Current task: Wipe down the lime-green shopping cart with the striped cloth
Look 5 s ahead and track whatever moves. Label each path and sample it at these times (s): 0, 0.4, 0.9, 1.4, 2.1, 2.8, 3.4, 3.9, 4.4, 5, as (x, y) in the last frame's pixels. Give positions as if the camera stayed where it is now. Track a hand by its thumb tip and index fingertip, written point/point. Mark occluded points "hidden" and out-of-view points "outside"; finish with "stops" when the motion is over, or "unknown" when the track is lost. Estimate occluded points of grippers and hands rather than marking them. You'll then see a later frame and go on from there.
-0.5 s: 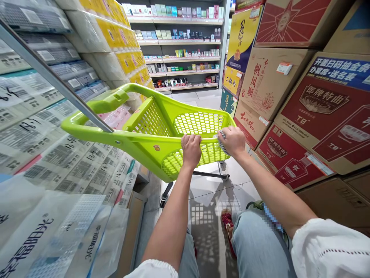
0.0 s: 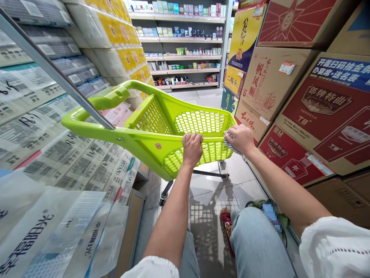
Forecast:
lime-green shopping cart: (165, 131) (168, 130) (169, 128) (173, 127) (174, 126) (173, 127) (177, 128) (181, 129) stops
striped cloth: (231, 141) (226, 149) (220, 148) (218, 152) (218, 149) (225, 146) (215, 156) (211, 159) (210, 159) (225, 146)
left hand: (200, 139)/(205, 140) (194, 139)/(197, 142) (188, 139)/(191, 137) (209, 147)/(208, 151) (206, 146)/(205, 152) (203, 146)/(201, 153) (201, 155)/(203, 157) (205, 163)/(204, 168) (204, 160)/(204, 165) (207, 159)/(205, 165)
right hand: (226, 133)/(230, 135) (218, 140)/(225, 139) (221, 147)/(217, 135) (221, 149)/(218, 141) (224, 152)/(219, 144) (225, 144)/(222, 136) (217, 153)/(216, 144) (213, 157)/(211, 147) (212, 157)/(211, 146) (227, 145)/(226, 136)

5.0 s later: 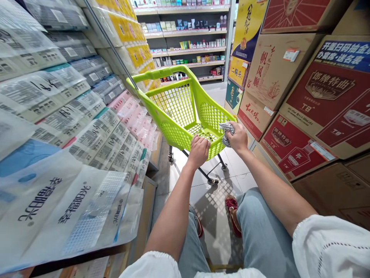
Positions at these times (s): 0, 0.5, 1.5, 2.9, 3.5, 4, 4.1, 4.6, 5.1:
lime-green shopping cart: (186, 114) (185, 113) (186, 114) (199, 114) (196, 114) (195, 114) (194, 114) (193, 113) (194, 111)
striped cloth: (227, 133) (221, 136) (226, 134) (209, 152) (206, 151) (206, 143) (205, 144) (206, 150) (206, 147)
left hand: (210, 143)/(209, 149) (210, 143)/(209, 148) (210, 143)/(210, 148) (200, 143)/(205, 139) (197, 142)/(200, 140) (195, 142)/(199, 141) (194, 143)/(198, 142) (196, 142)/(198, 139) (198, 141)/(200, 138)
right hand: (229, 131)/(229, 123) (222, 135)/(221, 127) (226, 131)/(225, 125) (208, 160)/(204, 160) (208, 155)/(202, 153) (206, 148)/(201, 146) (206, 148)/(200, 146) (208, 155)/(204, 155) (207, 150)/(202, 149)

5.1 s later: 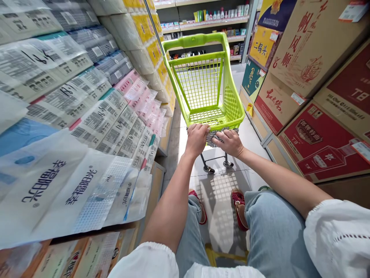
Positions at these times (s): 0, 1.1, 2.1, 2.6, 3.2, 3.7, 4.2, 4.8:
striped cloth: (216, 137) (213, 143) (209, 136) (212, 138) (207, 130) (213, 143) (211, 131) (217, 143)
left hand: (208, 130)/(210, 127) (202, 127)/(202, 130) (201, 125)/(202, 128) (202, 125)/(203, 128) (199, 127)/(202, 128) (201, 125)/(201, 129) (199, 121)/(199, 128) (210, 124)/(209, 127)
right hand: (217, 142)/(211, 140) (211, 149)/(208, 149) (213, 138)/(208, 136) (212, 144)/(208, 143) (214, 132)/(207, 127) (214, 148)/(211, 148) (220, 134)/(214, 130) (217, 147)/(213, 147)

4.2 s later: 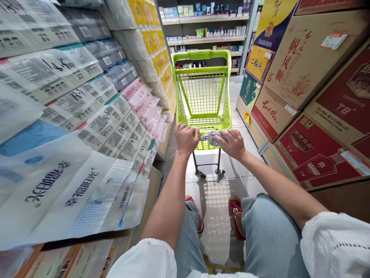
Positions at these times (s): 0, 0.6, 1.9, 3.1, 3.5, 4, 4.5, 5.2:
lime-green shopping cart: (203, 103) (203, 103) (204, 104) (205, 106) (206, 105) (206, 105) (210, 106) (214, 108)
striped cloth: (212, 137) (217, 149) (213, 138) (211, 143) (210, 150) (211, 136) (208, 147) (210, 123)
left hand: (201, 128)/(200, 134) (211, 130)/(210, 133) (206, 132)/(206, 134) (202, 129)/(201, 133) (209, 133)/(204, 143) (205, 134)/(200, 144) (202, 136)/(198, 144) (202, 138)/(199, 146)
right hand: (220, 140)/(215, 137) (216, 153)/(213, 153) (216, 142)/(211, 140) (214, 147)/(207, 146) (212, 155)/(208, 156) (209, 144)/(204, 144) (214, 150)/(210, 146) (214, 125)/(213, 117)

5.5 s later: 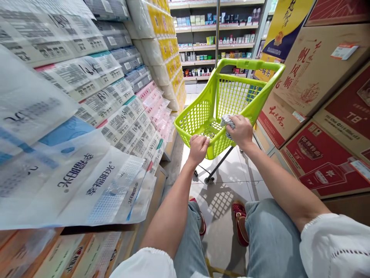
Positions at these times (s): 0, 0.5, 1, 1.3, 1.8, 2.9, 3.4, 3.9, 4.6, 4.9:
lime-green shopping cart: (223, 112) (220, 112) (221, 111) (220, 111) (228, 113) (247, 114) (250, 114) stops
striped cloth: (228, 124) (221, 130) (210, 139) (226, 128) (223, 132) (222, 130) (227, 130) (215, 146) (218, 139) (218, 137)
left hand: (209, 139)/(205, 147) (209, 139)/(206, 148) (208, 140)/(204, 147) (212, 139)/(206, 146) (204, 140)/(201, 147) (205, 134)/(208, 135) (207, 134)/(210, 133) (206, 135)/(210, 132) (210, 148)/(212, 142) (210, 143)/(210, 140)
right hand: (230, 123)/(230, 117) (223, 127)/(223, 121) (210, 139)/(209, 132) (227, 123)/(227, 118) (223, 127)/(224, 123) (224, 134)/(224, 124) (228, 135)/(229, 124) (217, 151)/(213, 147) (221, 148)/(217, 143) (223, 144)/(218, 140)

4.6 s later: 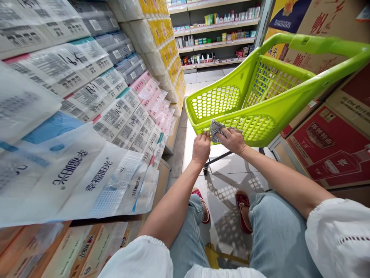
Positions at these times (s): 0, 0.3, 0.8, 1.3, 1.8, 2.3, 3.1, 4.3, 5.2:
striped cloth: (217, 130) (217, 128) (214, 131) (214, 134) (213, 136) (218, 122) (215, 128) (213, 126) (216, 112)
left hand: (209, 139)/(211, 133) (208, 135)/(209, 131) (208, 134)/(209, 133) (208, 134)/(208, 132) (208, 134)/(208, 134) (208, 133)/(208, 134) (206, 133)/(206, 135) (203, 133)/(203, 134) (209, 114)/(212, 113)
right hand: (221, 139)/(216, 135) (222, 135)/(217, 131) (217, 139)/(213, 135) (219, 136)/(215, 129) (217, 142)/(214, 139) (220, 125)/(217, 118) (220, 130)/(217, 125) (220, 131)/(216, 127) (218, 117)/(218, 106)

